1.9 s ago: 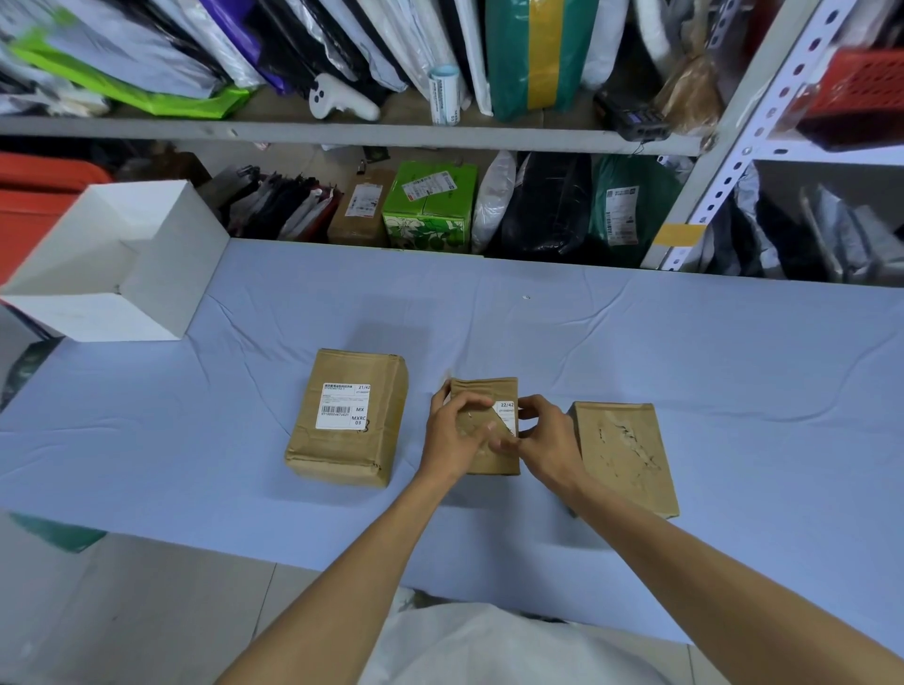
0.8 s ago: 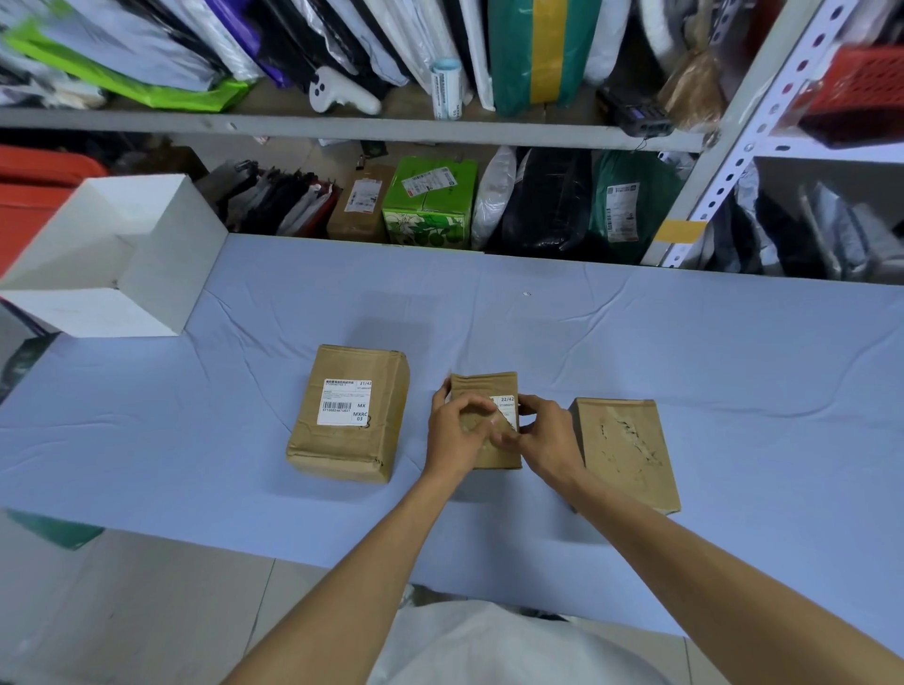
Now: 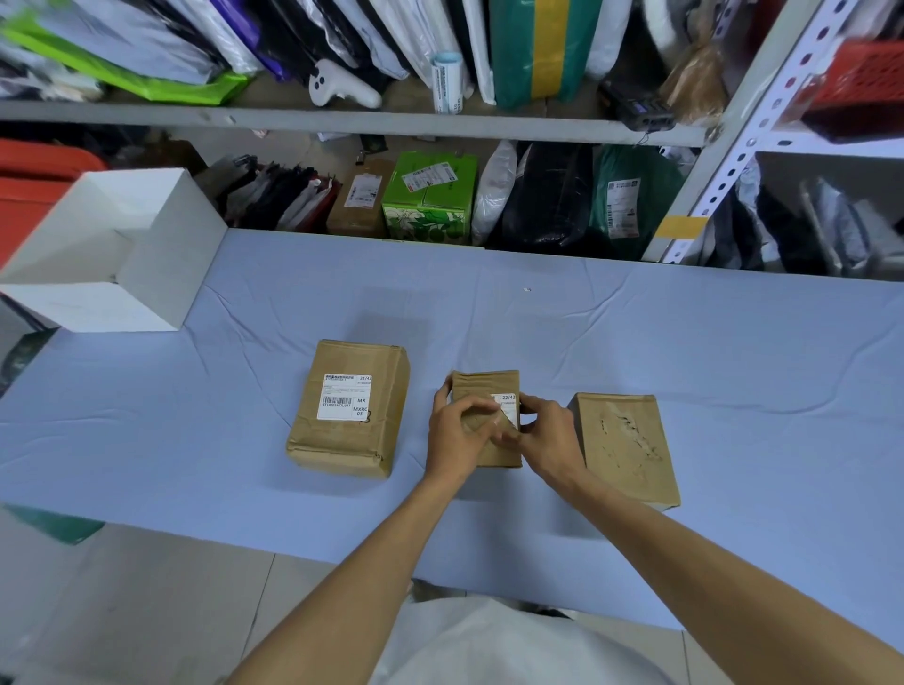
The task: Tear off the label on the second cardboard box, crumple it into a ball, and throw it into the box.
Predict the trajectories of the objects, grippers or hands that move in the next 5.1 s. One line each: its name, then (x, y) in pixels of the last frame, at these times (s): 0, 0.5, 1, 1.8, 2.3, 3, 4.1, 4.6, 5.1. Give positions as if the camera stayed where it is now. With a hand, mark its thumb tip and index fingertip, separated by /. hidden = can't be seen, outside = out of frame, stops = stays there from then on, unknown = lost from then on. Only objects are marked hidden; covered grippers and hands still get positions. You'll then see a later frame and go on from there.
left hand: (497, 419)/(498, 404) (495, 419)/(464, 361) (485, 401)/(454, 363) (480, 421)/(478, 389) (479, 429)/(489, 389) (482, 423)/(489, 389) (480, 431)/(488, 391) (478, 426)/(490, 388) (482, 432)/(495, 413)
right hand: (492, 428)/(496, 404) (496, 447)/(501, 394) (499, 455)/(504, 393) (499, 451)/(502, 393) stops

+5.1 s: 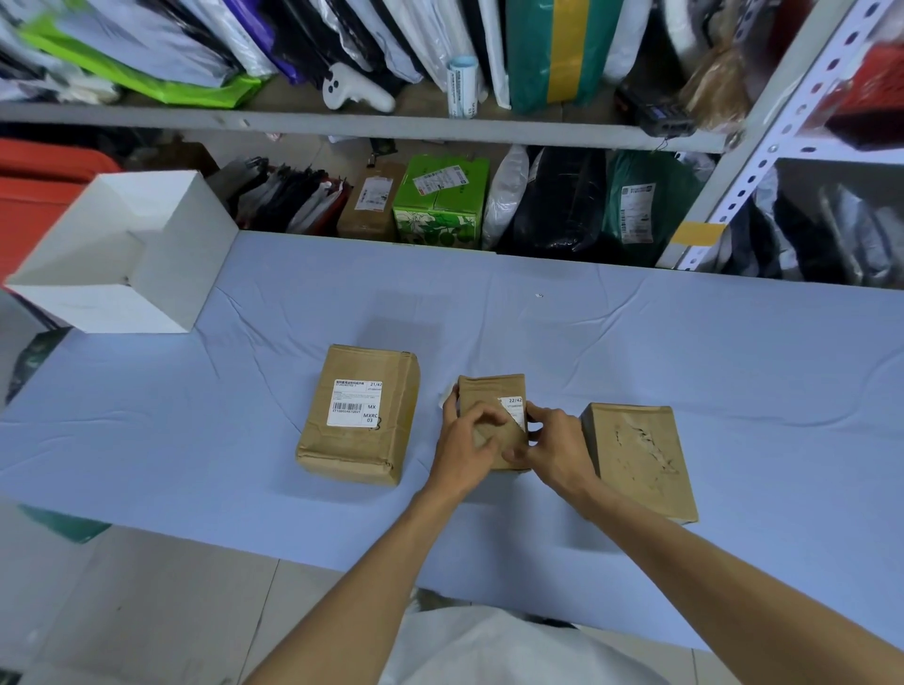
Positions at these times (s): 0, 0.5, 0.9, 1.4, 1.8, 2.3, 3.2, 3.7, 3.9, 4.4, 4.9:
left hand: (494, 442)/(508, 423) (489, 429)/(495, 379) (492, 436)/(517, 395) (494, 435)/(512, 389) (498, 430)/(488, 364) (492, 407)/(472, 363) (494, 404)/(481, 388) stops

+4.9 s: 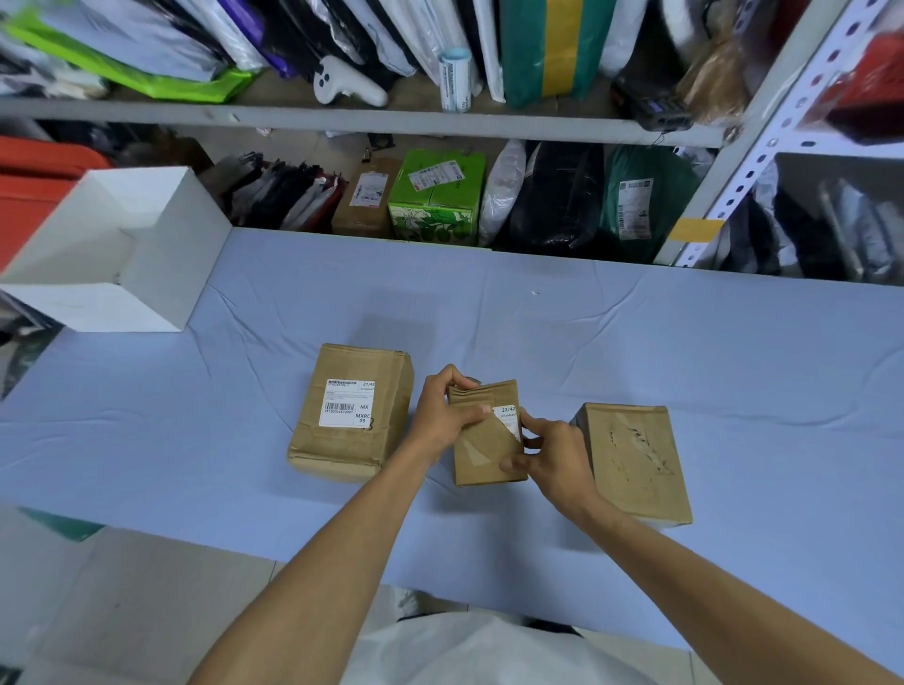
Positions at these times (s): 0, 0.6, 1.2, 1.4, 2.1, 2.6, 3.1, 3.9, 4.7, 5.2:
left hand: (493, 407)/(474, 393) (489, 407)/(475, 387) (491, 412)/(471, 365) (484, 403)/(474, 380) (497, 401)/(492, 401) (492, 399)/(494, 405) (484, 398)/(484, 403) (494, 400)/(494, 407) stops

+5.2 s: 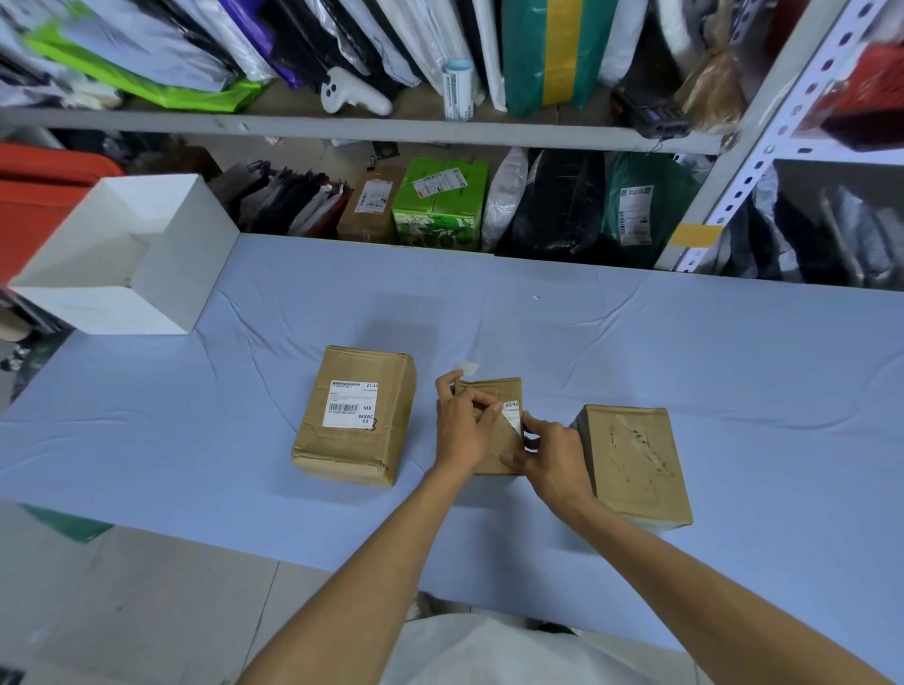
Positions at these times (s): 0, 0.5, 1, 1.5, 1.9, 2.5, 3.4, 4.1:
white shipping label: (511, 412) (511, 414) (511, 415) (512, 418) (511, 416) (509, 415) (440, 386) hidden
left hand: (499, 403)/(496, 405) (499, 404)/(497, 406) (499, 405)/(496, 406) (500, 407)/(497, 408) (502, 406)/(497, 407) (500, 403)/(496, 406) (424, 383)/(426, 380) (483, 429)/(461, 382)
right hand: (509, 457)/(507, 419) (507, 456)/(508, 417) (506, 458)/(505, 418) (498, 487)/(521, 392) (500, 483)/(520, 393) (501, 482)/(522, 394) (498, 477)/(529, 398) (483, 469)/(544, 375)

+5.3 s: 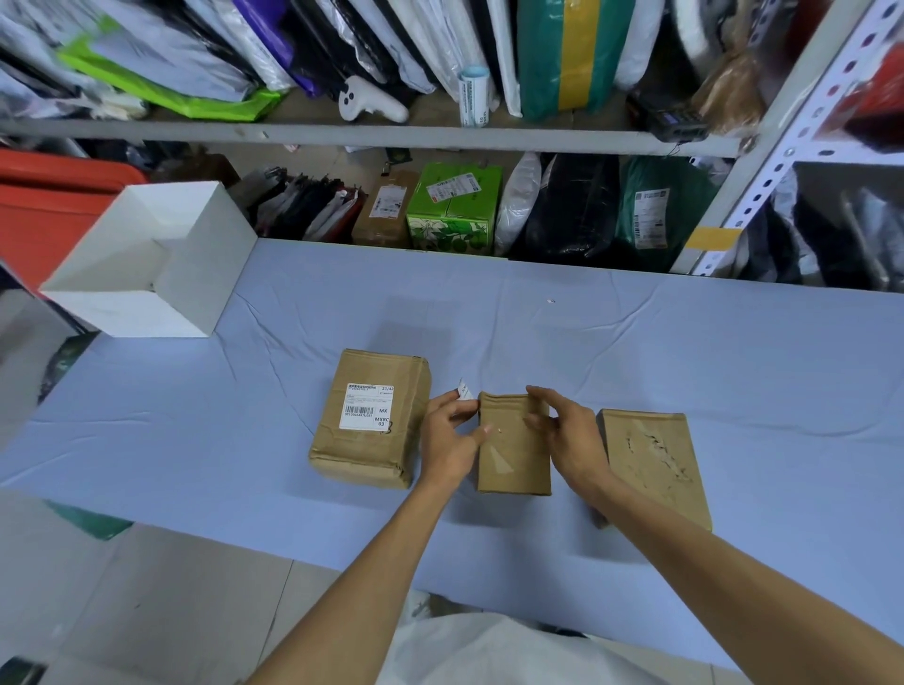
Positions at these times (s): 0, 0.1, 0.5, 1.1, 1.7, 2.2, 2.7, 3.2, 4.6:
white shipping label: (465, 391) (463, 392) (468, 394) (473, 394) (464, 364) (504, 374) (508, 383) (514, 384) (531, 373)
left hand: (492, 425)/(479, 404) (490, 424)/(483, 403) (488, 423)/(485, 406) (489, 426)/(486, 406) (462, 379)/(454, 361) (495, 386)/(487, 373) (506, 382)/(500, 373) (512, 377)/(517, 387) (517, 376)/(529, 370)
right hand: (541, 415)/(527, 390) (512, 424)/(528, 384) (520, 409)/(535, 395) (526, 400)/(535, 395) (532, 386)/(540, 370) (521, 386)/(524, 374) (519, 392)/(512, 381) (520, 376)/(514, 379) (530, 362)/(538, 367)

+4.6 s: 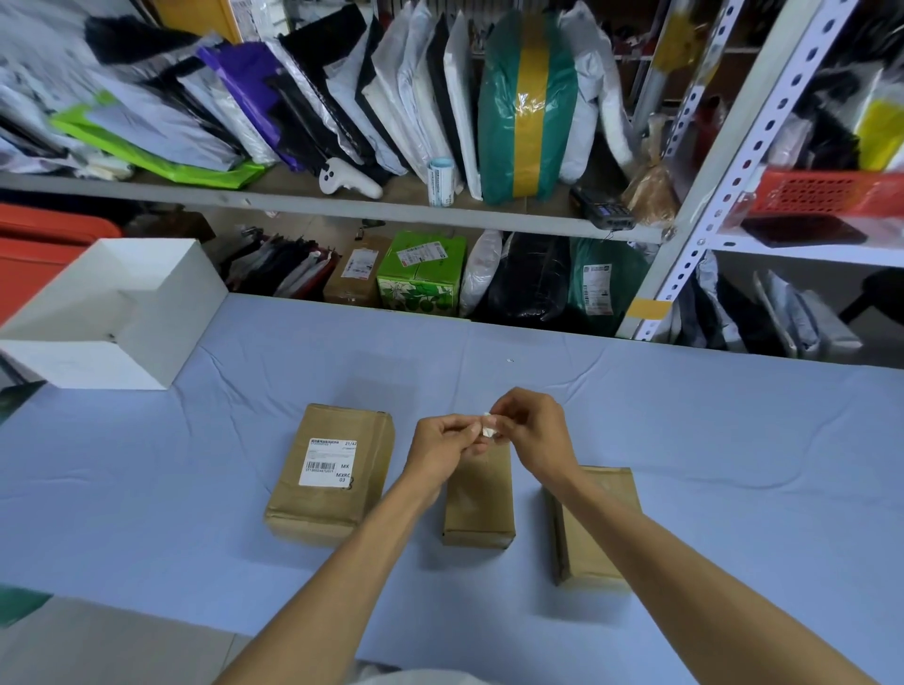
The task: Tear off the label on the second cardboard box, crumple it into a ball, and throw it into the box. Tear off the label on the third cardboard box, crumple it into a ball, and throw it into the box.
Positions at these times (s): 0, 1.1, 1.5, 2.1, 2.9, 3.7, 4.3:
white shipping label: (489, 428) (460, 425) (437, 430) (315, 408) (142, 372) (57, 267) hidden
left hand: (476, 431)/(487, 425) (455, 421)/(452, 422) (438, 427)/(433, 425) (323, 408)/(310, 406) (145, 378)/(139, 373) outside/(16, 292) (31, 288)/(45, 288)
right hand: (488, 418)/(495, 423) (463, 425)/(464, 421) (446, 430)/(440, 429) (329, 407)/(316, 406) (149, 379)/(149, 372) (59, 275)/(61, 274) (48, 277)/(76, 262)

